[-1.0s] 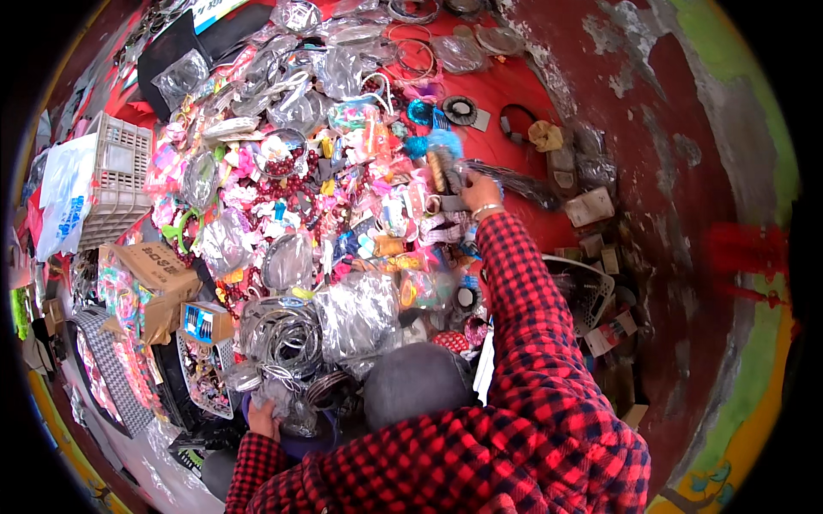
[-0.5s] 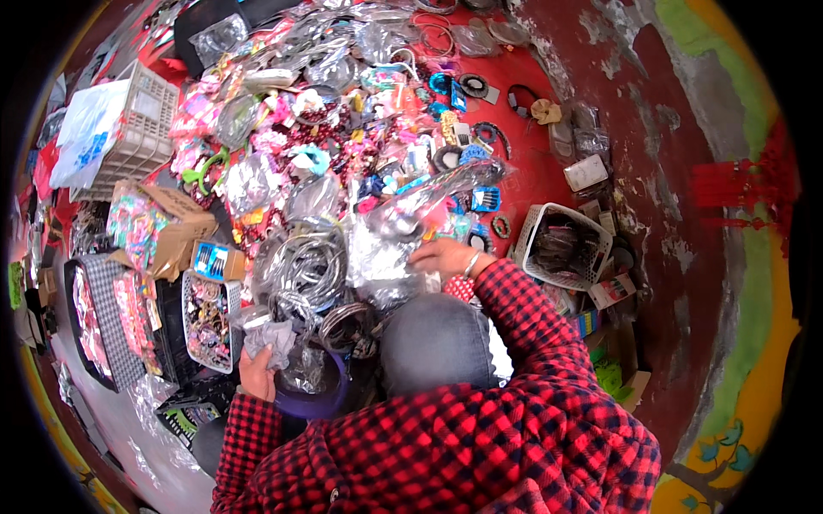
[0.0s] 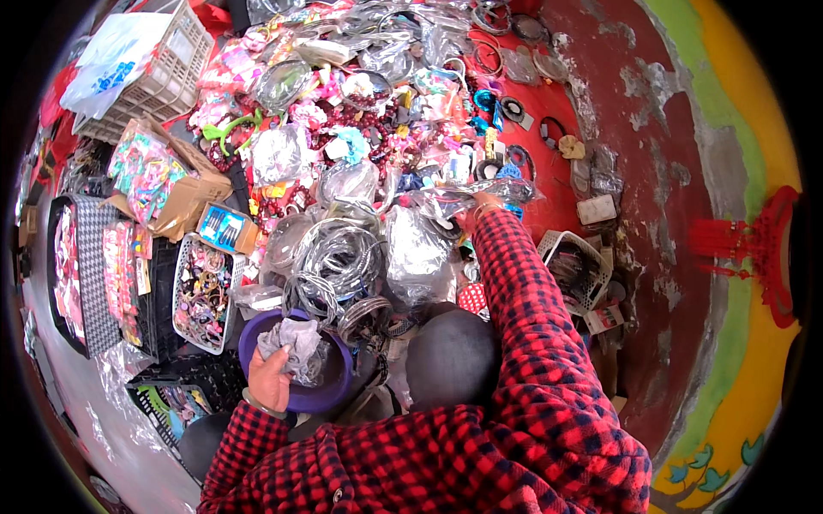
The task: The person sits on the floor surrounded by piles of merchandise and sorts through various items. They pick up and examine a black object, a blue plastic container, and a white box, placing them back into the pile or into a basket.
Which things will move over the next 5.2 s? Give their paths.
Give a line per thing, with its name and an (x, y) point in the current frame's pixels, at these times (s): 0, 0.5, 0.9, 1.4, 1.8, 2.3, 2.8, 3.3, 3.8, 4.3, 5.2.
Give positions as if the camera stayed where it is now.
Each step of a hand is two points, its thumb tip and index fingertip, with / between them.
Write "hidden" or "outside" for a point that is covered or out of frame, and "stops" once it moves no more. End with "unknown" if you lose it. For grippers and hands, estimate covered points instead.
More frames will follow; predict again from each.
long clear packet of black hair strands with colored streaks: (469, 195) (489, 172) (245, 292) (154, 347) (163, 326) (138, 304) (192, 338) (203, 324) (142, 318) (128, 322) (211, 297)
crumpled gray cloth: (292, 344) (289, 344) (231, 416) (199, 413) (200, 390) (199, 378) (231, 376) (247, 391) (161, 358) (147, 361) (243, 380)
left hand: (284, 351)/(280, 330) (283, 359)/(279, 334) (169, 382)/(205, 367) (159, 378)/(148, 357) (159, 353)/(149, 330) (167, 346)/(161, 336) (223, 345)/(215, 326) (235, 352)/(232, 330) (112, 336)/(113, 324) (98, 348)/(99, 338) (232, 344)/(201, 290)
right hand: (477, 188)/(470, 190) (513, 163)/(520, 151) (271, 303)/(225, 245) (231, 346)/(202, 331) (223, 293)/(223, 291) (226, 280)/(217, 273) (196, 374)/(164, 325) (188, 323)/(181, 311) (235, 250)/(237, 248) (232, 248)/(230, 248) (220, 239)/(211, 245)

